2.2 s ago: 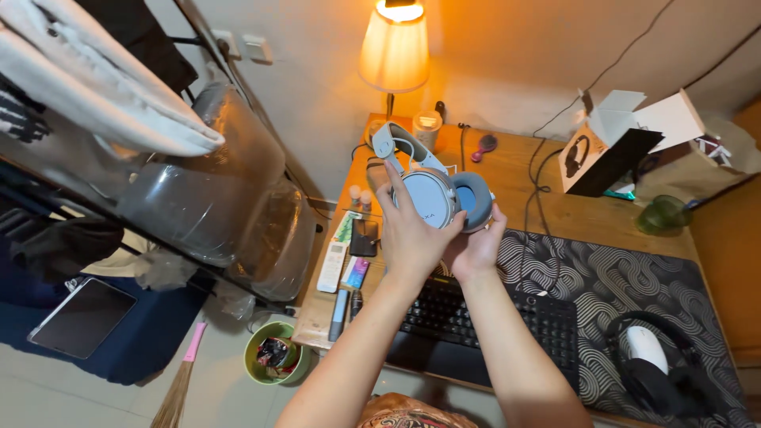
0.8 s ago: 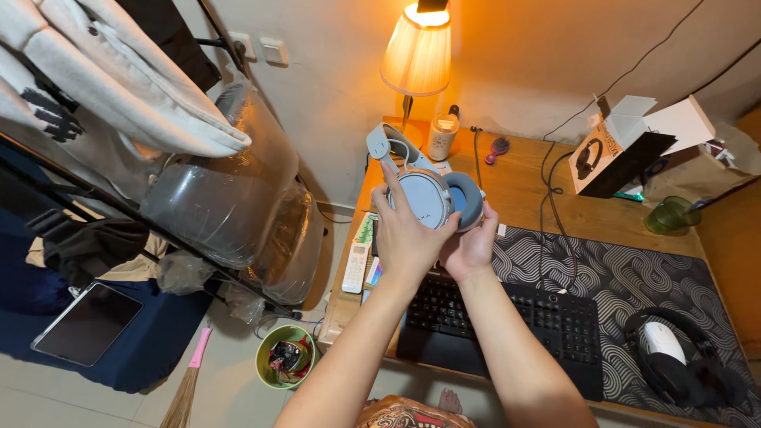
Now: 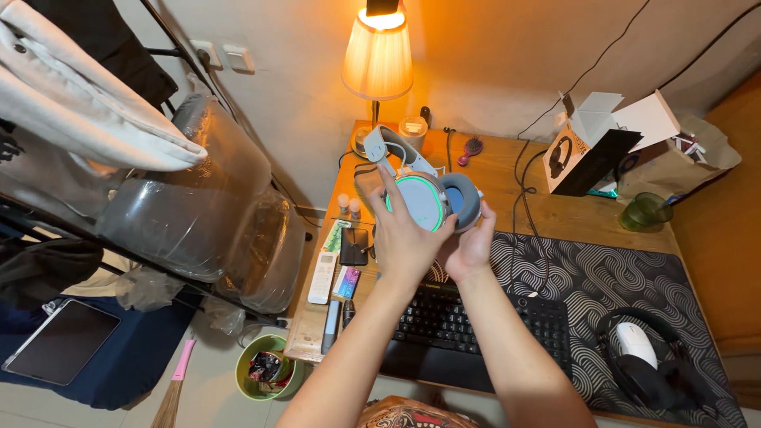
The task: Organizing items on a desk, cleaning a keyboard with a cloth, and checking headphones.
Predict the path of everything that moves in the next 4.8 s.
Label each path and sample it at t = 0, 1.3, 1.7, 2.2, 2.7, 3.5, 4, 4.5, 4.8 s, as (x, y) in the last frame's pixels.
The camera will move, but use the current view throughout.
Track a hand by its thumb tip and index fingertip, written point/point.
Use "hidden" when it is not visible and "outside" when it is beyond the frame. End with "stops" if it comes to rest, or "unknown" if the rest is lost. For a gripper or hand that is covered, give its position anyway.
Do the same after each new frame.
white and grey headphones: (422, 185) (434, 185) (434, 185) (434, 185) (434, 186) (440, 187) (460, 184) (497, 185) (519, 185)
left hand: (454, 222)/(373, 165) (463, 223)/(386, 163) (463, 223)/(386, 164) (463, 225)/(386, 165) (461, 225)/(384, 165) (466, 227)/(390, 167) (486, 224)/(416, 163) (526, 227)/(457, 163) (546, 228)/(481, 163)
right hand: (484, 200)/(443, 185) (498, 203)/(453, 187) (499, 201)/(450, 187) (498, 203)/(452, 186) (498, 203)/(450, 189) (501, 203)/(456, 188) (522, 202)/(475, 186) (556, 204)/(509, 187) (577, 205)/(531, 186)

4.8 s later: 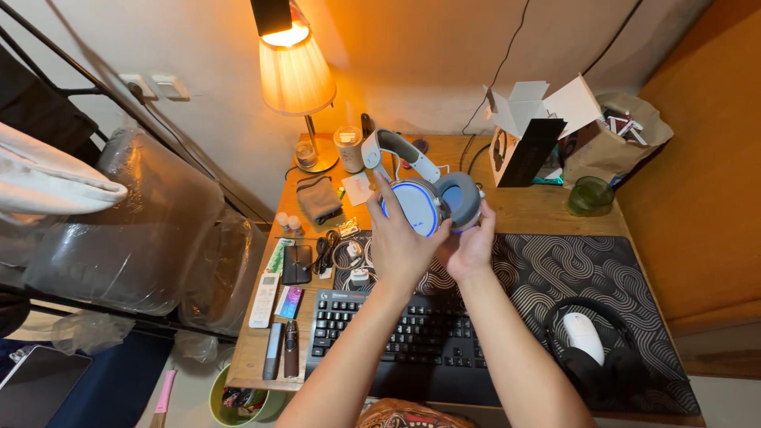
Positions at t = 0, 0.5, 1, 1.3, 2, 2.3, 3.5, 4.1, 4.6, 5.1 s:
white and grey headphones: (422, 187) (456, 183) (481, 185) (487, 186) (490, 187) (484, 189) (471, 196) stops
left hand: (448, 228)/(371, 172) (483, 223)/(407, 166) (508, 226)/(433, 166) (515, 227)/(440, 167) (518, 231)/(442, 169) (512, 233)/(435, 173) (496, 226)/(451, 182) stops
right hand: (485, 199)/(443, 185) (520, 199)/(476, 182) (546, 202)/(502, 185) (552, 205)/(508, 188) (554, 207)/(508, 189) (550, 208)/(506, 188) (537, 213)/(491, 197) stops

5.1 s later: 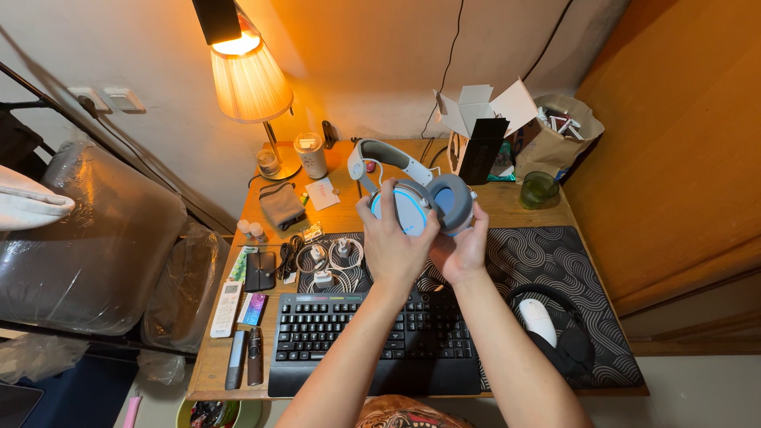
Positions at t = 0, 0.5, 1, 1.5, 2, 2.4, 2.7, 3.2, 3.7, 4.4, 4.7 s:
white and grey headphones: (414, 190) (413, 191) (415, 191) (414, 191) (261, 192) outside outside outside outside outside outside
left hand: (435, 217)/(389, 177) (434, 216)/(388, 176) (437, 217)/(390, 177) (435, 219)/(387, 178) (252, 220)/(236, 189) outside outside outside outside outside outside
right hand: (477, 203)/(438, 192) (480, 202)/(439, 192) (482, 201)/(440, 188) (484, 199)/(440, 187) (338, 166)/(293, 157) (71, 241)/(26, 268) outside outside outside (34, 263)/(14, 272) (146, 224)/(131, 224)

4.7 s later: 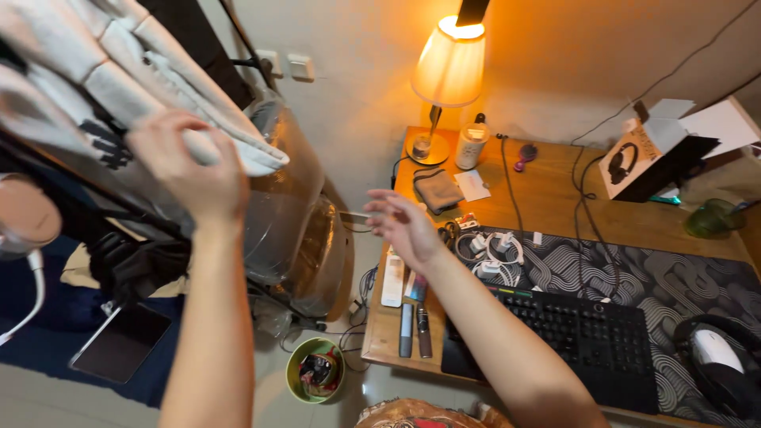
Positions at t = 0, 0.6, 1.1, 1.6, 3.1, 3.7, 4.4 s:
small white-capped dropper bottle: (411, 209) (411, 209) (411, 209) (411, 209) (399, 207) (586, 45) outside
small white-capped dropper bottle: (423, 214) (423, 214) (423, 214) (423, 214) (416, 214) (605, 91) outside
left hand: (209, 133)/(200, 130) (384, 210)/(386, 210) (411, 252)/(416, 256) (430, 333)/(402, 319) (399, 215)/(400, 201) (591, 44)/(585, 28) outside
right hand: (394, 198)/(373, 194) (593, 217)/(590, 208) (589, 280)/(586, 270) (567, 303)/(560, 292) (415, 217)/(415, 209) (610, 93)/(621, 74) outside

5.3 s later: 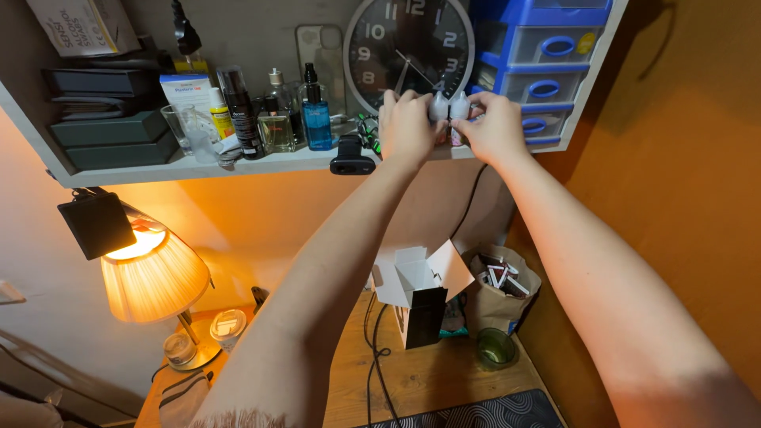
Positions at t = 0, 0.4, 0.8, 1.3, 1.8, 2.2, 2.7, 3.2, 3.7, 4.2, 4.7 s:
small white adapter: outside outside outside outside outside outside outside (264, 231) (164, 78) hidden hidden
left hand: (441, 125)/(432, 99) (437, 131)/(424, 90) (395, 310)/(393, 297) outside outside outside outside (136, 402)/(146, 392) (152, 384)/(165, 375) (144, 400)/(158, 392) (122, 391)/(138, 382)
right hand: (456, 123)/(466, 103) (465, 125)/(483, 96) (479, 261)/(477, 255) outside outside outside (335, 427)/(338, 427) (271, 229)/(278, 221) (168, 72)/(172, 67) (192, 80)/(194, 73) (202, 221)/(198, 207)

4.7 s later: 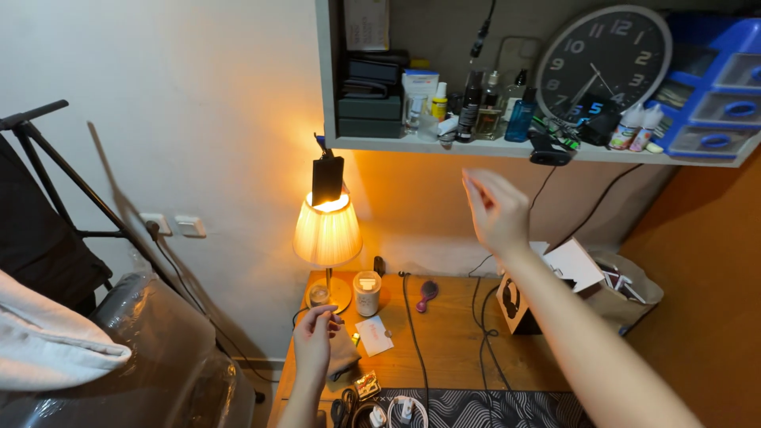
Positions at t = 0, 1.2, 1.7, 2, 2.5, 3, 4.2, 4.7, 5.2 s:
folded grey cloth: (341, 352) (338, 342) (323, 337) stops
black zippered case: hidden hidden hidden hidden hidden outside outside outside (508, 280)
left hand: (327, 313)/(336, 309) (337, 379)/(340, 353) (323, 362)/(333, 344) (342, 375)/(340, 369) (351, 418)/(338, 418) (508, 229)/(507, 225) (692, 19)/(670, 15) (680, 32)/(666, 34) (458, 284)/(491, 281)
right hand: (468, 182)/(466, 172) outside outside outside outside (546, 274)/(545, 266) outside outside (539, 337)/(567, 283)

